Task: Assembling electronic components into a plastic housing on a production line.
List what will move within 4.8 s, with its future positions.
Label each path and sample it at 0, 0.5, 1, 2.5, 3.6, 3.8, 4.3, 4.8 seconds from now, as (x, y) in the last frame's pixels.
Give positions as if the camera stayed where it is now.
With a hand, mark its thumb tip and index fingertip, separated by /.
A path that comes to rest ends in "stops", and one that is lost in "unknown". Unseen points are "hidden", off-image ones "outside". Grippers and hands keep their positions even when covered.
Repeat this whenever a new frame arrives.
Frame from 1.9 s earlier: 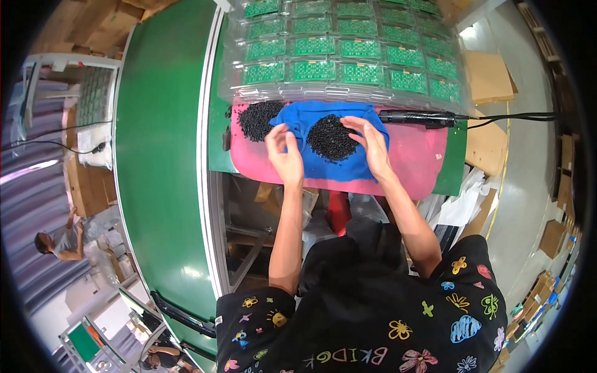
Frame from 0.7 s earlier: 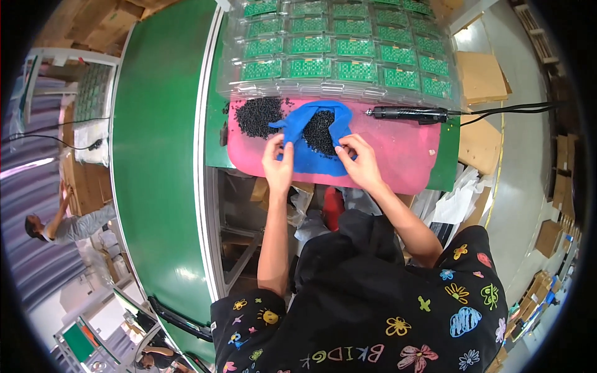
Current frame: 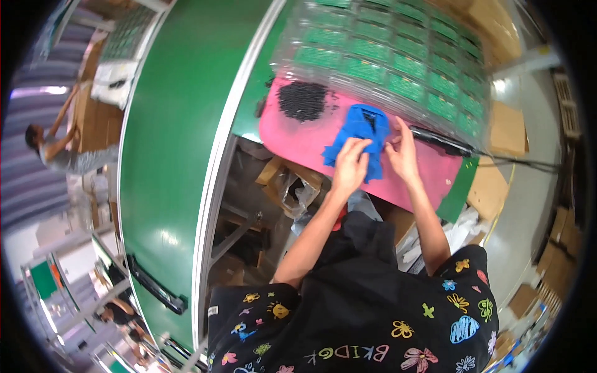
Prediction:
left hand: (366, 153)/(369, 141) (380, 140)/(380, 127) (367, 141)/(369, 130) (353, 142)/(353, 140) (347, 145)/(346, 141) (335, 158)/(334, 154) (347, 157)/(335, 137) (374, 137)/(361, 119)
right hand: (389, 144)/(395, 119) (400, 129)/(393, 120) (378, 164)/(380, 121) (362, 162)/(357, 125) (367, 139)/(366, 131) (368, 135)/(365, 126) (364, 128)/(363, 121) (368, 158)/(376, 113)

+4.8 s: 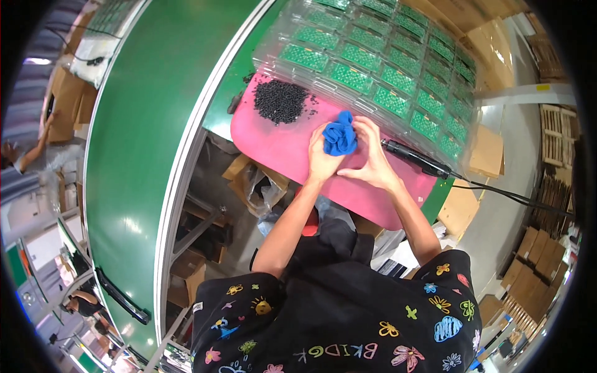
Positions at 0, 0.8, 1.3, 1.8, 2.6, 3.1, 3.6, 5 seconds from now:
blue cloth with black screws: (340, 136) (338, 143) (338, 149) (347, 134) (234, 179) (155, 197) (81, 147) (49, 75)
left hand: (349, 147)/(337, 128) (342, 156)/(339, 140) (339, 160)/(337, 132) (303, 147)/(301, 130) (223, 179)/(229, 167) (156, 200)/(156, 189) (155, 190)/(151, 184) unknown
right hand: (340, 170)/(355, 124) (342, 160)/(356, 123) (326, 155)/(328, 130) (332, 136)/(337, 128) (221, 206)/(216, 184) (144, 218)/(142, 200) (79, 155)/(84, 140) (51, 89)/(52, 73)

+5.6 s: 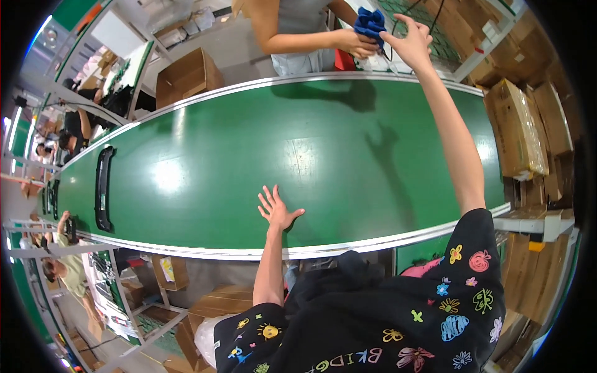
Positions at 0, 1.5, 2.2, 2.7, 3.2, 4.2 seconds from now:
red plastic stool: hidden hidden (299, 308) (301, 295) (314, 292) (314, 292)
clear plastic bag of white foam sheets: (209, 338) (209, 338) (209, 338) (209, 338) (209, 338) (242, 320)
left hand: (304, 212)/(274, 185) (278, 217)/(271, 196) (397, 314)/(401, 316) (400, 302)/(401, 307) (405, 308)/(406, 310) (361, 350)/(369, 352)
right hand: (380, 37)/(396, 18) (385, 311)/(396, 307) (318, 313)/(324, 320) (311, 315)/(303, 328) (334, 349)/(336, 350) (270, 306)/(270, 312)

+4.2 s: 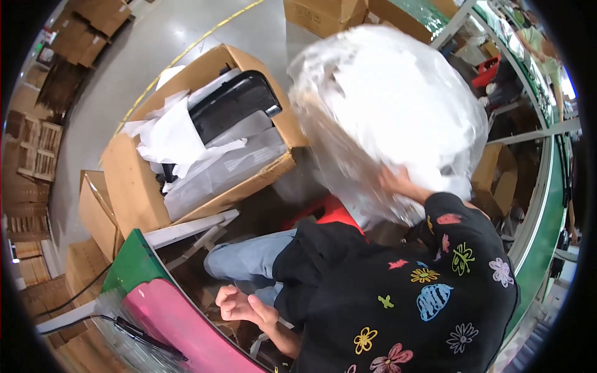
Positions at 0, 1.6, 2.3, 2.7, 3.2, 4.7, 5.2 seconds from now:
clear plastic bag of white foam sheets: (392, 117) (309, 175) (309, 175) (309, 175) hidden hidden hidden
black plastic housing: (224, 110) (209, 117) (198, 126) (200, 302) (217, 369) (216, 365) (218, 358)
left hand: (253, 295)/(234, 300) outside outside outside (218, 370)/outside outside (247, 370)/outside
right hand: (387, 179)/(384, 173) (200, 116)/(195, 107) (199, 124)/(196, 112) (194, 280)/(190, 285) outside (207, 354)/(193, 362) (211, 346)/(197, 357)

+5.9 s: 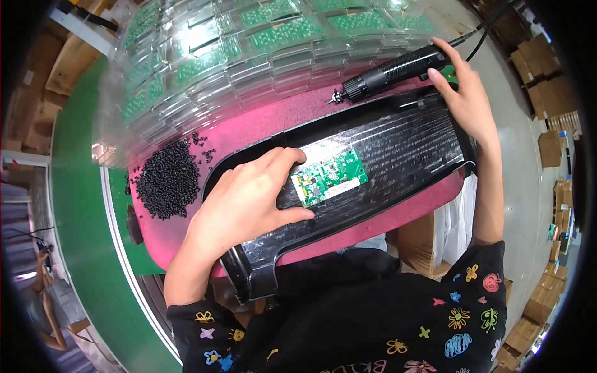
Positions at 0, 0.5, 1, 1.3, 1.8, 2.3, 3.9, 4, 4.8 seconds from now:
black plastic housing: (345, 182) (344, 182) (326, 193) stops
black electric screwdriver: (394, 72) (393, 33) (409, 156) (419, 158) (437, 180) (438, 190) (418, 133) (417, 133) (417, 183)
left hand: (306, 212)/(301, 159) (303, 181)/(293, 162) (313, 206)/(321, 195) (311, 188)/(303, 176) (301, 184)/(300, 170) (303, 185)/(306, 176) (296, 200)/(298, 191) (296, 199)/(298, 190) (308, 192)/(306, 183)
right hand: (437, 66)/(440, 38) (395, 17)/(370, 0) (569, 126)/(472, 34) (574, 158)/(492, 52) (559, 237)/(548, 156) (532, 265)/(538, 200) (473, 152)/(412, 82) (470, 148)/(410, 81) (528, 235)/(498, 131)

